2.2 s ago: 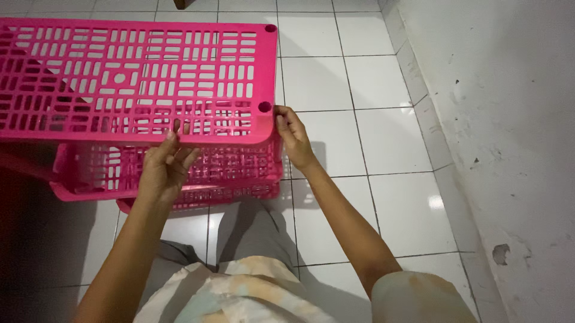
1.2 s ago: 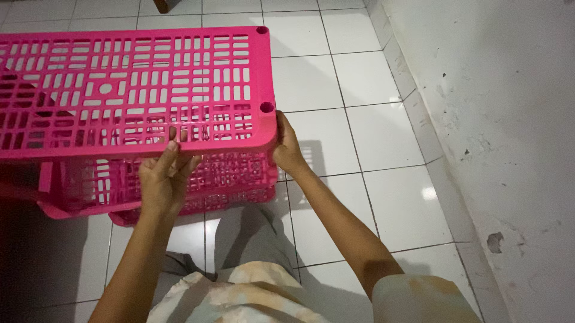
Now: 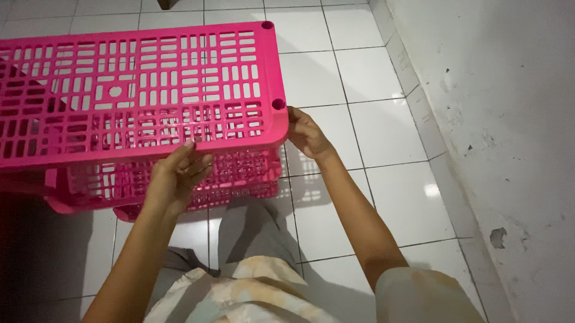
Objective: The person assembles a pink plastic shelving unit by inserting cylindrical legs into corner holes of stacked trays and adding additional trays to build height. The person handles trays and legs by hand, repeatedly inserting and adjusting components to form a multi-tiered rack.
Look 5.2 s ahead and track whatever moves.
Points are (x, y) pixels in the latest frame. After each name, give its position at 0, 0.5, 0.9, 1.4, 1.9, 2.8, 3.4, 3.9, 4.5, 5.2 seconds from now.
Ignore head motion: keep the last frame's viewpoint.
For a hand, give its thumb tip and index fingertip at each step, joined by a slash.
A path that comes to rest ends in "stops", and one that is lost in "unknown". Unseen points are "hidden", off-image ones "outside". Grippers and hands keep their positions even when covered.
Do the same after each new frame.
pink slotted tray: (115, 92) (119, 88) (116, 87) (110, 82) (116, 84) (197, 86) (213, 87) (200, 87) (186, 104) (170, 103)
pink tiered rack base: (166, 184) (166, 184) (170, 180) (168, 177) (175, 175) (197, 189) (197, 191) (182, 190) (149, 199) (114, 204)
left hand: (190, 144)/(183, 164) (208, 151)/(207, 148) (265, 149)/(264, 142) (269, 127)/(264, 121) (273, 140)/(265, 118) (67, 163)/(50, 154) (68, 167)/(95, 151) (145, 188)/(132, 157) (126, 173)/(134, 159) (81, 191)/(105, 167)
right hand: (288, 125)/(275, 110) (272, 115)/(270, 108) (271, 112)/(266, 107) (271, 112)/(269, 103) (275, 110)/(296, 74) (366, 76)/(362, 57) (219, 98)/(212, 66) (128, 193)/(84, 187) (133, 198)/(87, 184) (126, 208)/(71, 177)

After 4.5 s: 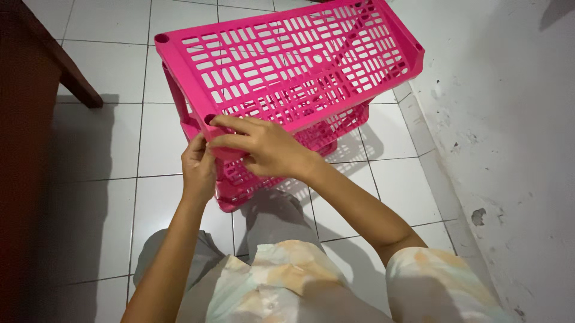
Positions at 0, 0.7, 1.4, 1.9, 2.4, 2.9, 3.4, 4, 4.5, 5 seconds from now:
pink slotted tray: (301, 68) (296, 64) (306, 49) (312, 60) (313, 60) (313, 57) (315, 57) (317, 69) (315, 64) (307, 63)
pink tiered rack base: (287, 148) (279, 149) (281, 135) (276, 142) (275, 140) (274, 137) (276, 138) (274, 145) (280, 141) (288, 147)
left hand: (213, 141)/(216, 128) (183, 156)/(200, 133) (195, 106)/(178, 101) (194, 77)/(184, 56) (198, 68)/(193, 57) (189, 66)/(186, 52) (192, 78)/(166, 46) (192, 70)/(174, 57) (185, 55)/(190, 64) (231, 111)/(206, 89)
right hand: (247, 156)/(215, 140) (240, 167)/(205, 132) (231, 121)/(236, 123) (182, 79)/(175, 30) (185, 69)/(185, 57) (187, 74)/(184, 48) (185, 68)/(183, 53) (215, 105)/(203, 78) (214, 98)/(205, 81) (308, 133)/(286, 111)

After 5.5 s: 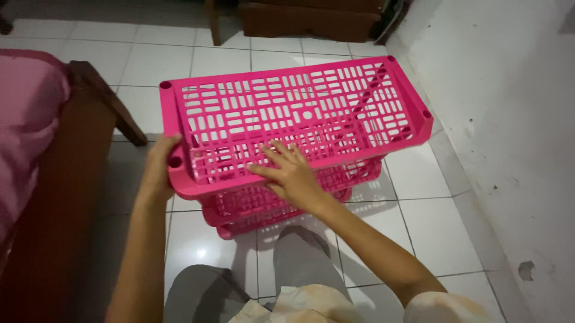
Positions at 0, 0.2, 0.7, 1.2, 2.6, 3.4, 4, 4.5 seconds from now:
pink slotted tray: (298, 118) (274, 119) (245, 120) (247, 120) (266, 111) stops
pink tiered rack base: (287, 196) (271, 196) (256, 197) (251, 203) (250, 187) stops
left hand: (177, 135)/(184, 133) (123, 135)/(118, 125) (175, 167)/(165, 152) (166, 177)/(152, 154) outside outside outside outside
right hand: (261, 186)/(247, 168) (225, 187)/(211, 169) (190, 190)/(177, 169) (210, 190)/(201, 161) outside outside outside outside

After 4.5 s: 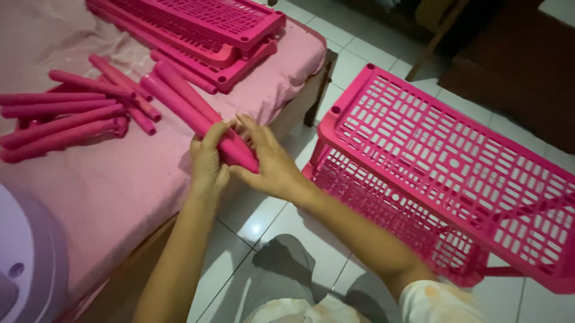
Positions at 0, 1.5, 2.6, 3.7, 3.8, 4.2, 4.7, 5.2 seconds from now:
pink tube leg: (199, 121) (467, 30) (434, 22) (454, 50) stops
pink tube leg: (193, 100) (377, 46) (380, 52) (358, 40) (361, 42) (432, 63) outside outside
pink tube leg: hidden (359, 51) (362, 56) (340, 46) (342, 45) (406, 73) (535, 130) (537, 145)
left hand: (225, 121)/(221, 117) (373, 72)/(367, 60) (377, 76)/(372, 68) (360, 40)/(357, 46) (362, 34)/(361, 41) (429, 61)/(422, 65) (504, 154)/(488, 139) (517, 177)/(506, 127)
right hand: (234, 171)/(242, 117) (410, 45)/(419, 44) (396, 51)/(405, 40) (399, 49)/(418, 41) (394, 56)/(391, 65) (435, 112)/(425, 125) outside outside

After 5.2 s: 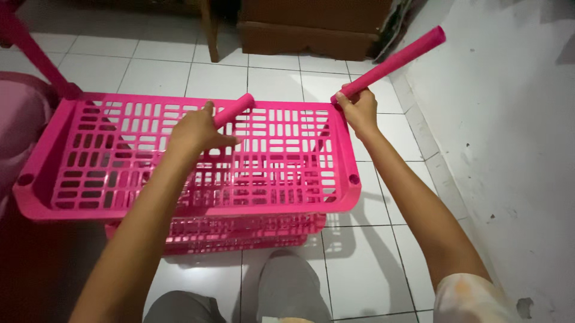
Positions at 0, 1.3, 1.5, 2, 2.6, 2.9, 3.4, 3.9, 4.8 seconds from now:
pink tube leg: (391, 65) (356, 63) (357, 63) (364, 65) stops
pink tube leg: (229, 112) (221, 111) (222, 111) (241, 116) (157, 115) (95, 107) (93, 95) (38, 97) (21, 106)
left hand: (238, 146)/(208, 106) (233, 146)/(204, 104) (237, 145)/(207, 107) (229, 100)/(246, 114) (73, 164)/(56, 151) (75, 196)/(52, 172) (74, 187)/(39, 159) (73, 184)/(39, 157) (57, 192)/(20, 166)
right hand: (339, 95)/(344, 89) (332, 111)/(340, 105) (332, 110)/(342, 104) (282, 138)/(278, 139) (130, 181)/(131, 167) (50, 170)/(55, 141) (56, 157)/(67, 132) (42, 162)/(40, 135) (38, 174)/(52, 139)

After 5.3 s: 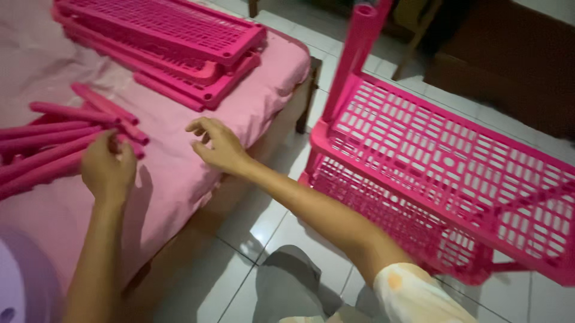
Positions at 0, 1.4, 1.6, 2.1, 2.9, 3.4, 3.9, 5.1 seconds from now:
pink tube leg: (106, 103) (156, 126) (213, 136) outside outside outside outside outside
pink tube leg: (121, 127) (133, 126) (172, 138) (467, 176) (528, 180) (531, 182) stops
left hand: (127, 140)/(118, 131) (138, 168)/(145, 151) (217, 157)/(229, 162) (439, 204)/(433, 177) (468, 195)/(486, 169) (473, 197)/(483, 174) (473, 199)/(484, 174) (477, 195)/(478, 176)
right hand: (195, 144)/(192, 131) (184, 176)/(178, 166) (232, 183)/(228, 174) outside/(560, 219) outside outside outside outside

